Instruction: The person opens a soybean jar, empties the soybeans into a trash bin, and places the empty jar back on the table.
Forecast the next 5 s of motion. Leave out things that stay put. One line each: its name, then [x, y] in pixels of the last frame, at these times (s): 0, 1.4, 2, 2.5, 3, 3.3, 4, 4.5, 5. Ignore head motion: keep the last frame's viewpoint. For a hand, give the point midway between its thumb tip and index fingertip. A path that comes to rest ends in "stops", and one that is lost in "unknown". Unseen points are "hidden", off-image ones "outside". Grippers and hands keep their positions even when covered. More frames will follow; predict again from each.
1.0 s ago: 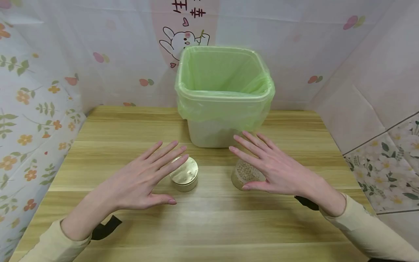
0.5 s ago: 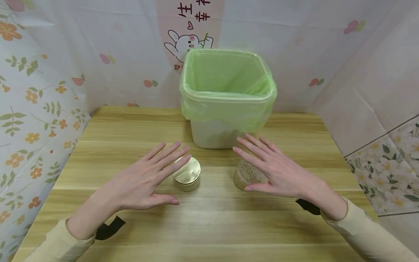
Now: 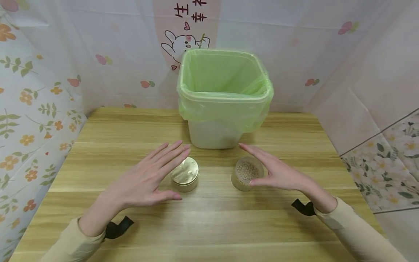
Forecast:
clear plastic soybean jar: [247, 175] [245, 173] [241, 168] [229, 165] [224, 158] [223, 157] [224, 174] [222, 196] [221, 176]
translucent round plastic lid: [249, 171] [247, 170] [241, 165] [229, 163] [224, 157] [223, 155] [224, 168] [221, 191] [221, 172]
left hand: [187, 175] [205, 161] [227, 161] [234, 161] [230, 156] [228, 153] [225, 163] [227, 189] [227, 175]
right hand: [247, 165] [248, 172] [242, 167] [232, 167] [227, 160] [228, 157] [225, 173] [225, 194] [223, 177]

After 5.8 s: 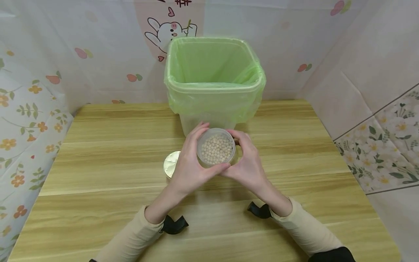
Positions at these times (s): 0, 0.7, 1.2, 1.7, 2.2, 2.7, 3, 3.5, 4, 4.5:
clear plastic soybean jar: [216, 150] [229, 146] [253, 140] [273, 132] [286, 129] [289, 128] [288, 129] [291, 121] [297, 96] [290, 68]
translucent round plastic lid: [216, 147] [212, 146] [218, 152] [235, 168] [239, 180] [238, 183] stops
left hand: [221, 146] [218, 146] [224, 151] [240, 167] [244, 178] [244, 184] [244, 181] [235, 154] [203, 115] [171, 75]
right hand: [222, 150] [230, 148] [256, 139] [275, 131] [287, 126] [292, 125] [291, 125] [291, 118] [299, 93] [292, 64]

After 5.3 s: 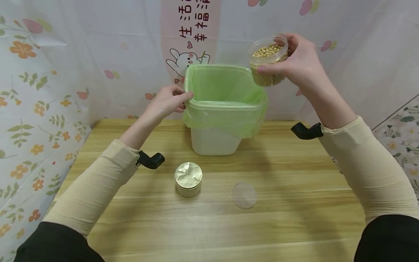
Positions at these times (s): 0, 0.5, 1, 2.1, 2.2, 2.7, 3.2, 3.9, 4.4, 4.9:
clear plastic soybean jar: [268, 61] [252, 58] [240, 59] [237, 61] [237, 61] [237, 61] [237, 60] stops
right hand: [268, 55] [250, 50] [239, 54] [234, 58] [234, 58] [235, 59] stops

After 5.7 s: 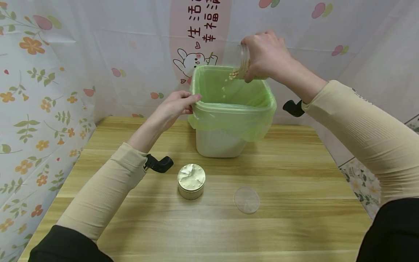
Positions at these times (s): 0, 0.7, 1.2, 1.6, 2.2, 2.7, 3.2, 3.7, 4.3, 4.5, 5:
right hand: [247, 62] [247, 63] [246, 62] [246, 62] [246, 61] [248, 60] [247, 57] [248, 49] [240, 53] stops

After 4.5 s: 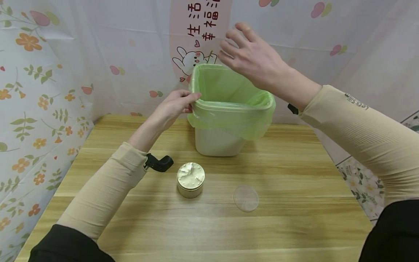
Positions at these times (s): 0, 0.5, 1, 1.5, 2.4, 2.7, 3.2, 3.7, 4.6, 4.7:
clear plastic soybean jar: hidden hidden [265, 56] [307, 91] [284, 159] [276, 168] [271, 175] stops
left hand: [201, 97] [201, 97] [200, 97] [201, 97] [200, 96] [200, 96] [199, 96] [191, 98] [185, 137] [185, 141]
right hand: [238, 54] [238, 51] [268, 56] [308, 88] [287, 158] [280, 167] [276, 173] [271, 160] [208, 171] [203, 173]

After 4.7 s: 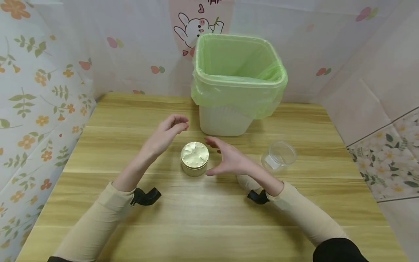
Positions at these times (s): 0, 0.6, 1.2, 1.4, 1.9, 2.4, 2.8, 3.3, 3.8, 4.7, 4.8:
jar with gold lid: [195, 159] [194, 159] [203, 156] [209, 154] [225, 152] [226, 150] [220, 143] [219, 141] [219, 151] [218, 145] [219, 143]
left hand: [189, 122] [191, 136] [200, 132] [211, 135] [229, 146] [232, 147] [226, 141] [225, 140] [221, 143] [224, 143] [224, 141]
right hand: [208, 155] [198, 159] [204, 155] [209, 153] [224, 158] [224, 156] [219, 147] [220, 144] [219, 156] [218, 151] [219, 149]

